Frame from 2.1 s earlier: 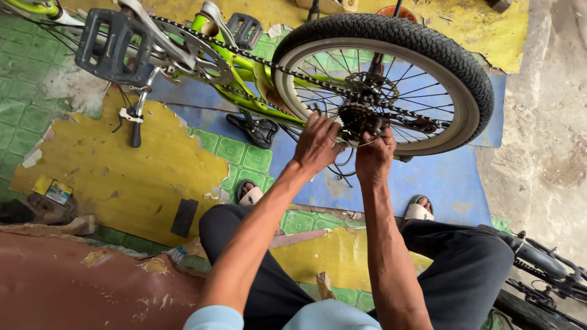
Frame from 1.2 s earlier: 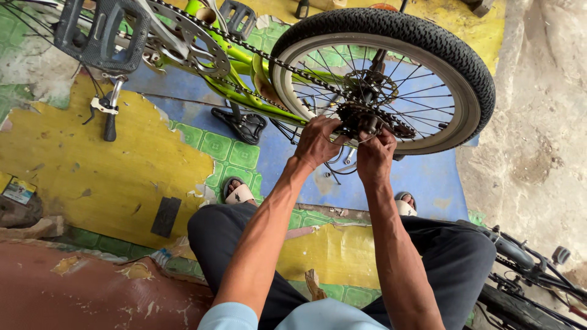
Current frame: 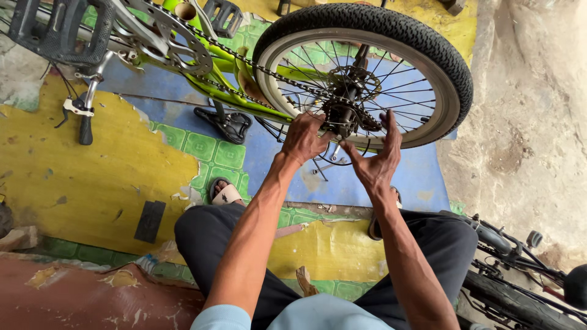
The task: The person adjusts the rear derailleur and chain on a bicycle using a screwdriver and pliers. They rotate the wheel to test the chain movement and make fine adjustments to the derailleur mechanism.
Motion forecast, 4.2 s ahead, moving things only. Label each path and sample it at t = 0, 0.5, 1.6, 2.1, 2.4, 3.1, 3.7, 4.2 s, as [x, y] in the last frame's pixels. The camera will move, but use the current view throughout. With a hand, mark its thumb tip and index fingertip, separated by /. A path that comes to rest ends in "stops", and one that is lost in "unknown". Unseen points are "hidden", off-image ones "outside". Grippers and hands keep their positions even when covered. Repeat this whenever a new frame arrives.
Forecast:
left hand: [337, 130]/[328, 124] [331, 133]/[327, 121] [329, 134]/[323, 123] [329, 135]/[323, 104] [329, 135]/[326, 96] [330, 135]/[321, 102] [331, 134]/[322, 101] [340, 132]/[333, 105]
right hand: [341, 143]/[390, 112] [333, 141]/[354, 93] [331, 135]/[344, 108] [329, 134]/[341, 106] [330, 135]/[343, 107] [329, 136]/[344, 109] [334, 138]/[350, 102] [409, 157]/[415, 146]

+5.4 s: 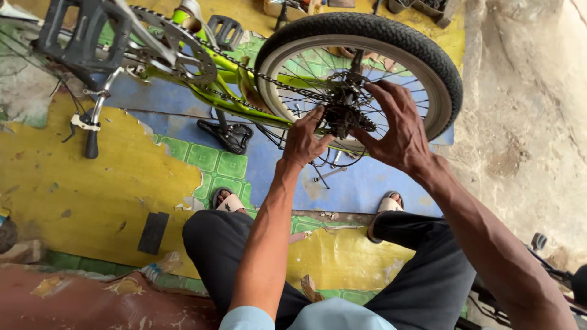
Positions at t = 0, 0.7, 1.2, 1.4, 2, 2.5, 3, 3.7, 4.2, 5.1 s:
bicycle rear wheel with black tire: [358, 84] [358, 84] [358, 84] [358, 84] [353, 81] [352, 83] [352, 85] [368, 90] [374, 89] [361, 82]
left hand: [335, 135]/[323, 102] [336, 134]/[321, 102] [328, 140]/[318, 104] [315, 133]/[306, 100] [305, 57]/[272, 18] [306, 44]/[285, 11] [311, 95]/[278, 19] [290, 62]/[289, 11] [296, 60]/[292, 17] [295, 135]/[300, 83]
right hand: [354, 132]/[368, 83] [325, 139]/[330, 106] [331, 136]/[336, 108] [330, 134]/[335, 105] [332, 133]/[338, 102] [334, 134]/[339, 105] [334, 132]/[340, 106] [343, 131]/[347, 111] [351, 131]/[357, 111] [338, 131]/[340, 101]

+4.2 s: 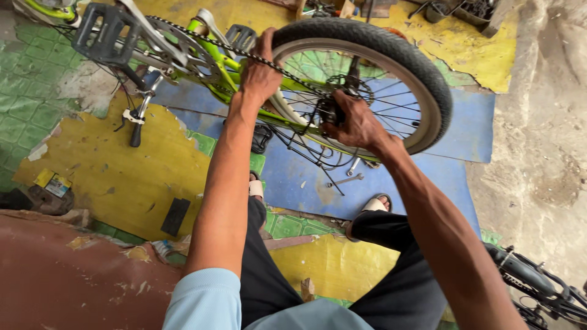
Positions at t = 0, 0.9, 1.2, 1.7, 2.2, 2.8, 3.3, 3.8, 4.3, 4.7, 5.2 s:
bicycle rear wheel with black tire: [357, 89] [347, 82] [348, 82] [347, 81] [346, 83] [338, 80] [330, 76] [337, 75] [336, 74] [341, 75] [330, 76]
black rear derailleur: [332, 111] [319, 108] [319, 109] [318, 109] [319, 110] [320, 110] [318, 110] [318, 107] [320, 106] [322, 106] [318, 112]
left hand: [284, 60]/[277, 21] [291, 132]/[294, 84] [290, 133]/[294, 88] [289, 131]/[297, 90] [287, 125]/[294, 100] [295, 141]/[300, 92] [270, 102]/[256, 81] [263, 76]/[252, 68] [268, 75]/[255, 65] [272, 71]/[260, 66] [267, 74]/[260, 73]
right hand: [326, 127]/[333, 109] [313, 126]/[317, 98] [313, 126]/[317, 97] [312, 125]/[317, 96] [314, 126]/[319, 97] [314, 125]/[318, 98] [313, 126]/[316, 99] [312, 124]/[317, 95] [314, 120]/[320, 95] [316, 120]/[321, 93] [313, 127]/[318, 95]

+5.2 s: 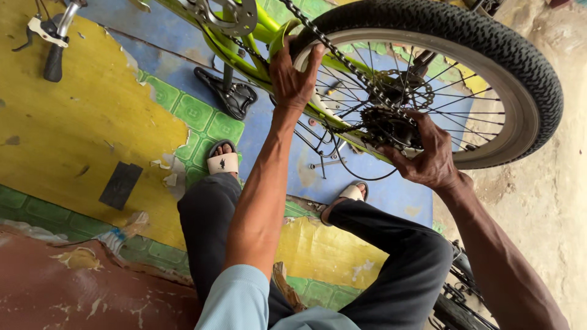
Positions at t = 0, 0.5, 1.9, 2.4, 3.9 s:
bicycle rear wheel with black tire: [424, 84] [420, 85] [423, 88] [429, 90] [459, 106]
black rear derailleur: [396, 131] [395, 134] [397, 130] [398, 122] [411, 123]
left hand: [320, 48]/[301, 39] [322, 46]/[297, 34] [316, 46]/[297, 32] [317, 45]/[298, 32] [332, 89]/[311, 60]
right hand: [381, 148]/[405, 111] [379, 146]/[406, 112] [377, 149]/[402, 111] [379, 146]/[400, 104] [398, 142]/[415, 110]

